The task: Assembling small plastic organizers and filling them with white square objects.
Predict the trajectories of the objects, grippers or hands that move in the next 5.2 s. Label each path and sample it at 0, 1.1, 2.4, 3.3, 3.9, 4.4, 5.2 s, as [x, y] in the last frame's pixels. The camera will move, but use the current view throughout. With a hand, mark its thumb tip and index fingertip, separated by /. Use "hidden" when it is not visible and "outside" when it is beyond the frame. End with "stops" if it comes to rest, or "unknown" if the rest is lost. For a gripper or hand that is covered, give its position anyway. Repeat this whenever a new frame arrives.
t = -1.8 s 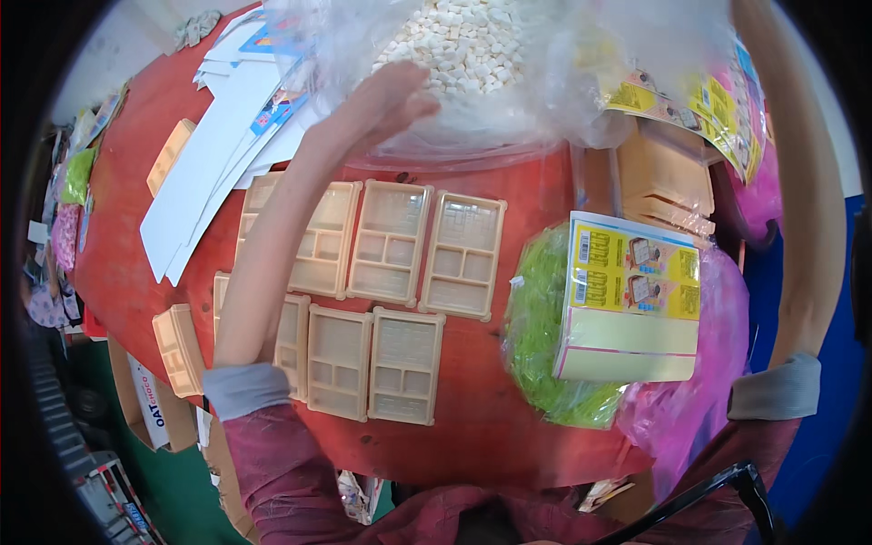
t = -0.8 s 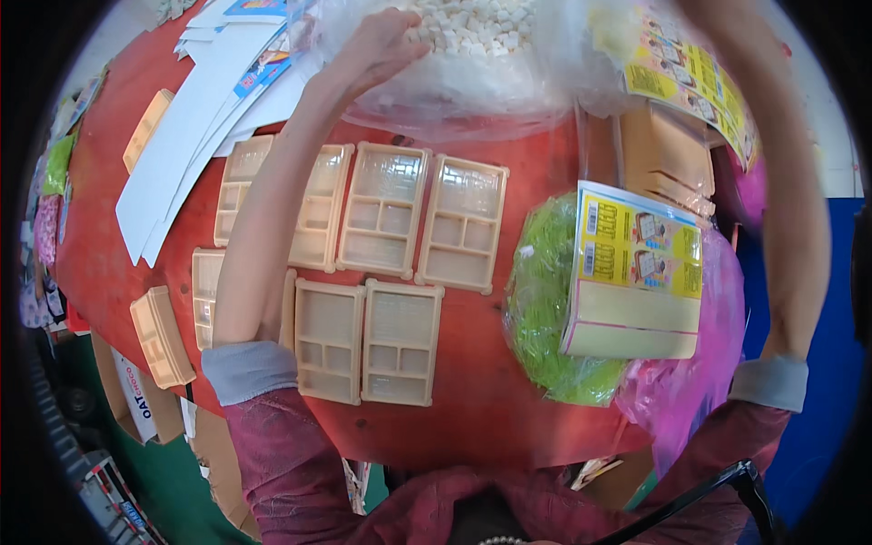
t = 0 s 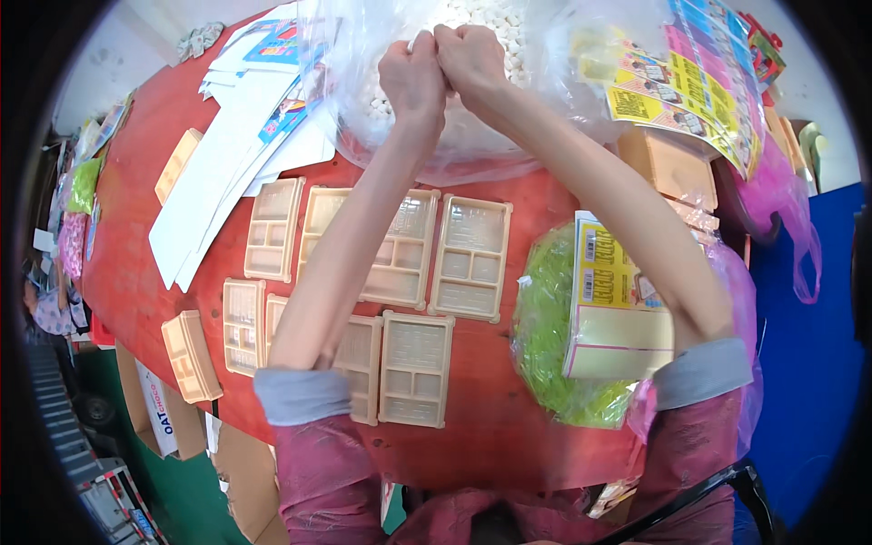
handful of white cubes: [439, 65] [471, 220] [394, 192] [399, 211] stops
left hand: [423, 28]/[435, 48] [459, 213]/[458, 197] [392, 159]/[397, 171] [378, 185]/[393, 169] [403, 167]/[407, 157] [394, 170]/[398, 162] [439, 256]/[412, 178]
right hand: [439, 31]/[438, 55] [472, 204]/[474, 194] [429, 197]/[423, 181] [467, 180]/[466, 181] [449, 202]/[451, 189] [441, 187]/[444, 182] [458, 178]/[461, 176]

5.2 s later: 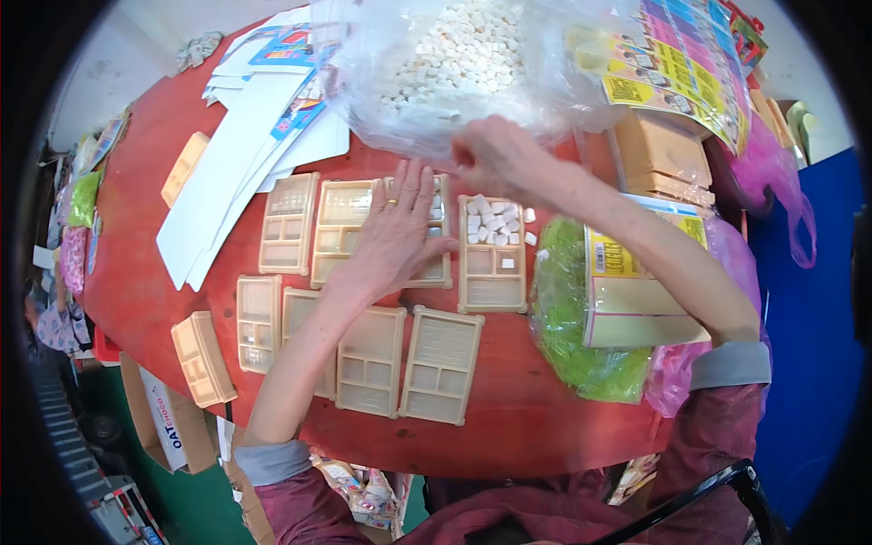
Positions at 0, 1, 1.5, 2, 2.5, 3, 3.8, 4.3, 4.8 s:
beige plastic organizer tray: [493, 253] [493, 253] [493, 253] [489, 275] [498, 251] [488, 255] stops
beige plastic organizer tray: [425, 232] [415, 212] [413, 218] [413, 218] [413, 218] [426, 222] [429, 215] [410, 217] [411, 237]
left hand: [455, 243]/[426, 169] [470, 258]/[470, 189] [472, 275]/[466, 212] [494, 293]/[483, 217] [501, 267]/[485, 186] [446, 244]/[420, 176] [439, 244]/[420, 178] [446, 237]/[434, 177] [349, 255]/[312, 210]
right hand: [471, 167]/[473, 165] [534, 204]/[527, 199] [494, 232]/[487, 213] [502, 225]/[498, 218] [459, 89]/[454, 76] [435, 75]/[437, 69] [422, 85]/[422, 76] [421, 85]/[421, 78] [394, 68]/[405, 80]

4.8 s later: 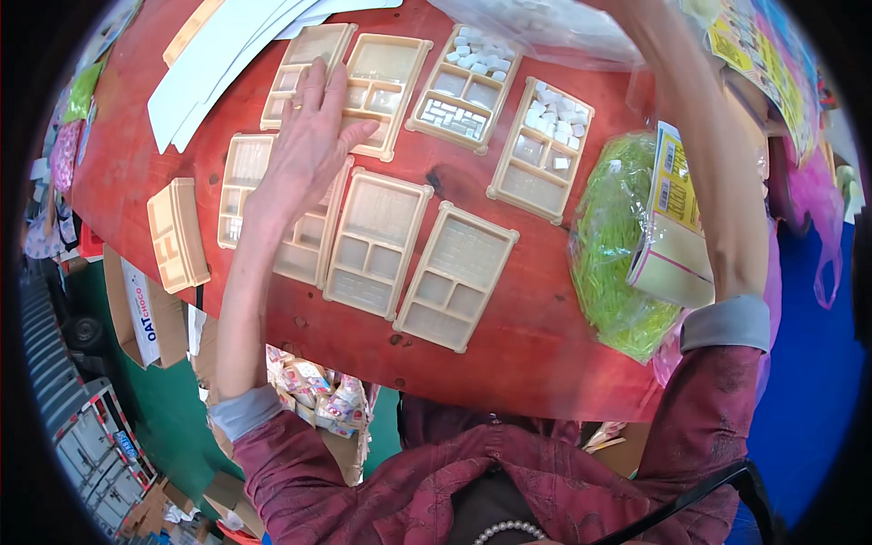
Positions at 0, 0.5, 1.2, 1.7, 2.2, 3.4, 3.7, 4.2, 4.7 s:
handful of white cubes: hidden [362, 48] [390, 70] [396, 67] stops
left hand: [368, 122]/[335, 69] [385, 131]/[347, 72] unknown
right hand: outside [375, 73]/[371, 65] [365, 46]/[394, 41] [381, 26]/[381, 25] [438, 33]/[448, 39] [456, 52]/[457, 48] [456, 92]/[465, 81] [444, 41]/[450, 39] [417, 46]/[415, 42]

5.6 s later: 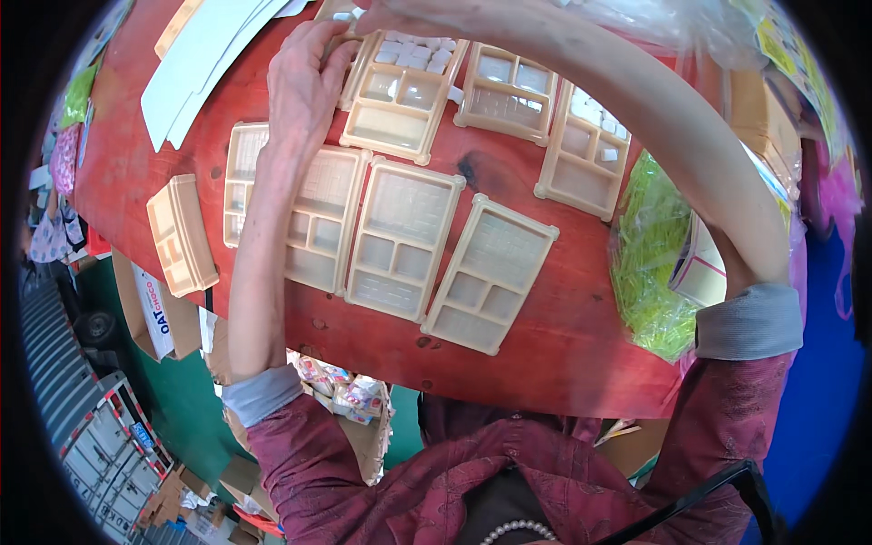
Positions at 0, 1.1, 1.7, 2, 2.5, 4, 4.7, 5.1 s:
beige plastic organizer tray: [343, 57] [343, 57] [343, 57] [343, 57] [362, 46] [345, 61] [350, 62] [356, 55]
handful of white cubes: hidden hidden hidden hidden outside [368, 23] stops
left hand: [348, 43]/[344, 24] [358, 35]/[353, 14] [425, 44]/[427, 34] [316, 17]/[314, 10] [330, 12]/[322, 2] [312, 19]/[313, 12] [332, 5]/outside [347, 9]/outside
right hand: [358, 1]/outside outside outside outside [315, 2]/outside outside outside outside

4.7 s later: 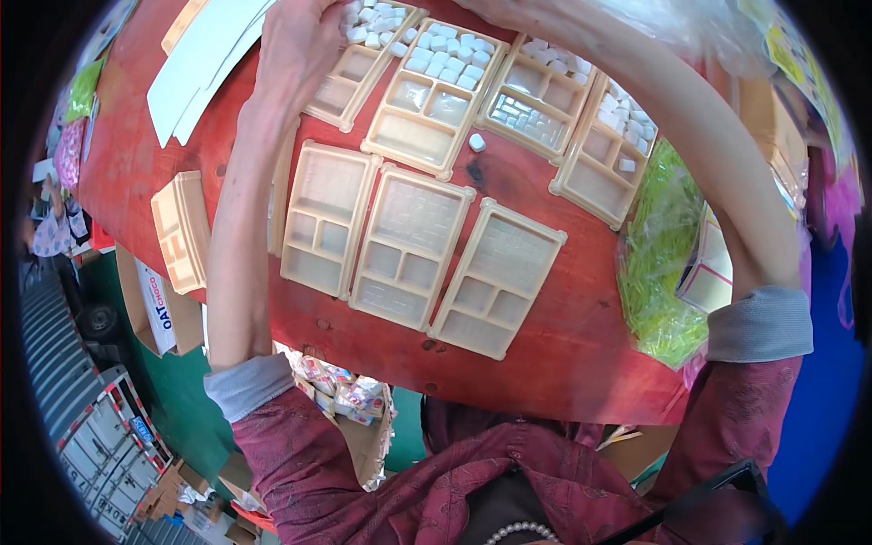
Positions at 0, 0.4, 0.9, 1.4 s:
left hand: [337, 7]/outside [352, 11]/outside [354, 36]/[357, 7] [346, 11]/[349, 6]
right hand: outside outside [384, 13]/[369, 6] [357, 5]/outside

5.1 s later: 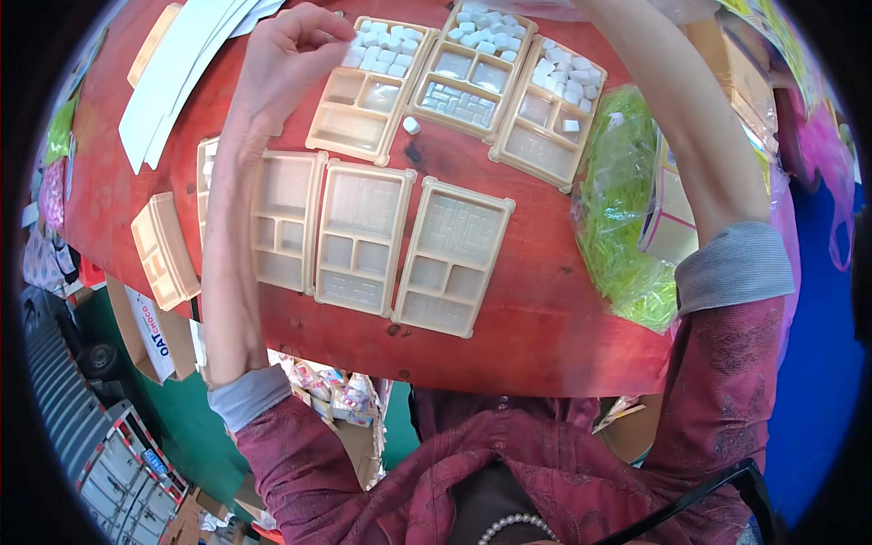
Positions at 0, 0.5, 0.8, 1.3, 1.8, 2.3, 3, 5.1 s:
left hand: [333, 49]/[341, 41] [380, 43]/[382, 38] [395, 37]/[399, 29] [214, 161]/[215, 145] [199, 176]/[195, 148] [208, 170]/[207, 146] [241, 177]/[219, 160] [240, 165]/[220, 139]
right hand: outside outside outside outside [211, 151]/[199, 145] [223, 150]/[225, 135] [227, 157]/[229, 137] unknown

